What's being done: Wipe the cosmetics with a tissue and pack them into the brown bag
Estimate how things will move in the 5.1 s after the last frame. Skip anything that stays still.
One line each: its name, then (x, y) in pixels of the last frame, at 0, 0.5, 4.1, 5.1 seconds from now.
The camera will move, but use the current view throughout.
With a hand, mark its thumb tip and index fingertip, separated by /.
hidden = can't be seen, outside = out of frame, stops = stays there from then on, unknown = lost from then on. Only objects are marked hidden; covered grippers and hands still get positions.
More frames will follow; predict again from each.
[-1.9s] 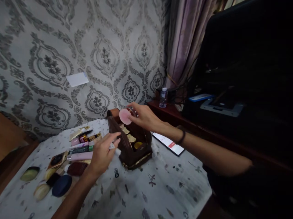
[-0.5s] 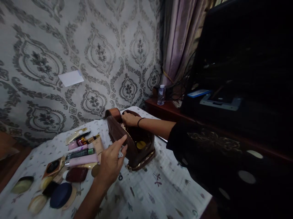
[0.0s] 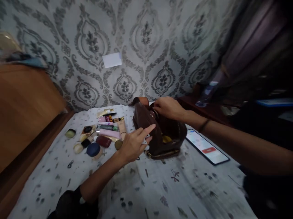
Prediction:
white tissue: (146, 141) (100, 147) (111, 161) (102, 176)
square gold and black compact: (88, 130) (88, 130) (106, 166) (114, 163)
left hand: (150, 137)/(154, 125) (102, 142)/(104, 141) (108, 156)/(112, 152) (106, 166)/(107, 166)
right hand: (155, 108)/(156, 110) (137, 153)/(149, 160) (111, 180)/(120, 174) (106, 172)/(106, 170)

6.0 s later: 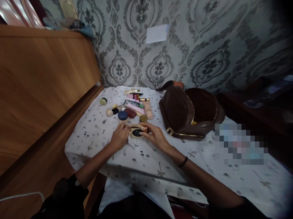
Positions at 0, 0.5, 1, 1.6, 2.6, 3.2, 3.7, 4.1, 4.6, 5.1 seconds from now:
white tissue: (130, 136) (128, 135) (133, 131) (138, 139) (131, 131) (136, 137) (130, 137) (137, 135) (130, 137) (140, 139)
square gold and black compact: (138, 131) (134, 131) (140, 130) (150, 135) (143, 130) (141, 132) (139, 135) (141, 130) (137, 131) (139, 129)
left hand: (129, 129)/(131, 131) (129, 138)/(132, 133) (126, 135)/(137, 126) (135, 141)/(142, 135) (129, 133)/(132, 122) (126, 140)/(138, 128) (125, 135)/(137, 124) (129, 139)/(140, 129) (124, 138)/(132, 124) (128, 143)/(142, 135)
right hand: (140, 133)/(139, 124) (133, 133)/(134, 131) (138, 130)/(139, 128) (149, 137)/(151, 134) (144, 127)/(144, 124) (143, 126)/(142, 131) (141, 130)/(142, 128) (142, 125)/(139, 128) (139, 129)/(140, 130) (138, 129)/(138, 127)

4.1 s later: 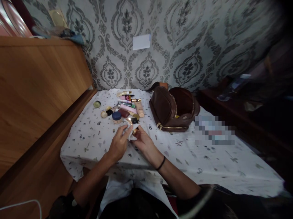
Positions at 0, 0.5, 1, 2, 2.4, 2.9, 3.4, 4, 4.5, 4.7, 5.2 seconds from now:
white tissue: (131, 131) (124, 134) (133, 134) (129, 125) (131, 126) (138, 129) (122, 126) (134, 121) (130, 126) (134, 128) (132, 128)
square gold and black compact: (134, 127) (130, 128) (132, 126) (134, 125) (133, 131) (133, 130) (132, 129) (133, 134) (136, 125) (140, 124) (137, 122)
left hand: (123, 136)/(133, 126) (119, 135)/(125, 121) (123, 139)/(134, 130) (121, 134)/(129, 122) (125, 131)/(134, 121) (130, 138)/(142, 131) (118, 133)/(123, 132) (130, 125)/(134, 120) (127, 129)/(129, 121) (131, 133)/(135, 126) (131, 128)/(130, 119)
right hand: (134, 122)/(132, 126) (132, 126)/(133, 127) (131, 126)/(131, 124) (135, 121)/(132, 121) (132, 124)/(131, 122) (137, 121)/(134, 119) (135, 122)/(129, 122) (132, 123)/(128, 125) (140, 119)/(135, 117) (141, 118)/(137, 117) (141, 121)/(134, 121)

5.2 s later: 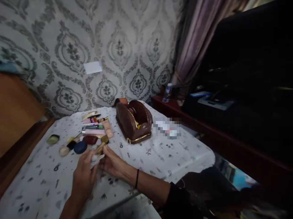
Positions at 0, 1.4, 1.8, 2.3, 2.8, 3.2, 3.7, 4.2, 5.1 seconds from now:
white tissue: (96, 159) hidden hidden (103, 144) (93, 144) (92, 147) (92, 149) (96, 147) (102, 145)
square gold and black compact: (100, 150) (103, 152) (102, 147) (104, 148) (104, 141) (102, 142) (103, 141) (103, 140) (133, 101)
left hand: (94, 161)/(91, 149) (100, 142)/(102, 144) (95, 142)/(98, 134) (99, 147)/(101, 135) (94, 144)/(95, 140) (93, 148)/(93, 146) (93, 147)/(92, 142) unknown
right hand: (103, 148)/(98, 148) (104, 148)/(102, 147) (106, 143)/(101, 148) (105, 142)/(101, 146) (111, 137)/(105, 140) (107, 141)/(106, 141) (105, 147)/(107, 140) (108, 141)/(108, 140) (136, 102)/(137, 93)

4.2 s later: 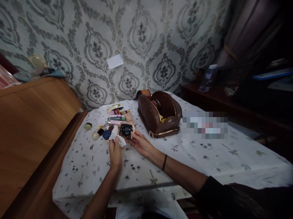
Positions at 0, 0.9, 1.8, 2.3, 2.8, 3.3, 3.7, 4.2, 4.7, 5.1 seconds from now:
white tissue: (120, 137) (125, 135) (128, 137) (128, 138) (128, 138) (128, 138) (129, 138) (128, 138) (128, 137) (128, 136)
square gold and black compact: (126, 131) (158, 92) hidden hidden hidden hidden hidden hidden hidden hidden
right hand: (131, 133)/(131, 132) (161, 93)/(162, 83) (160, 104)/(159, 103) (161, 108)/(157, 105) (162, 108)/(160, 106) (161, 106)/(158, 105) (163, 103)/(160, 104) (173, 129)/(166, 125) (172, 128)/(166, 121) (144, 138)/(139, 137)

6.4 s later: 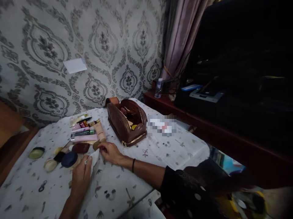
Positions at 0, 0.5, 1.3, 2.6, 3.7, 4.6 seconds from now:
white tissue: (93, 158) (91, 162) (59, 159) (73, 163) (83, 158) (85, 160)
foundation bottle with black cap: (62, 155) (62, 155) hidden (90, 160) (95, 162) (93, 160)
left hand: (91, 158)/(93, 163) (91, 157)/(89, 168) (54, 164)/(59, 155) (81, 162)/(79, 161) (80, 152)/(83, 151) (78, 152)/(87, 151)
right hand: (101, 151)/(96, 148) (102, 151)/(97, 148) (101, 151)/(97, 145) (89, 170)/(87, 152) (92, 171)/(95, 163) (90, 169)/(89, 160)

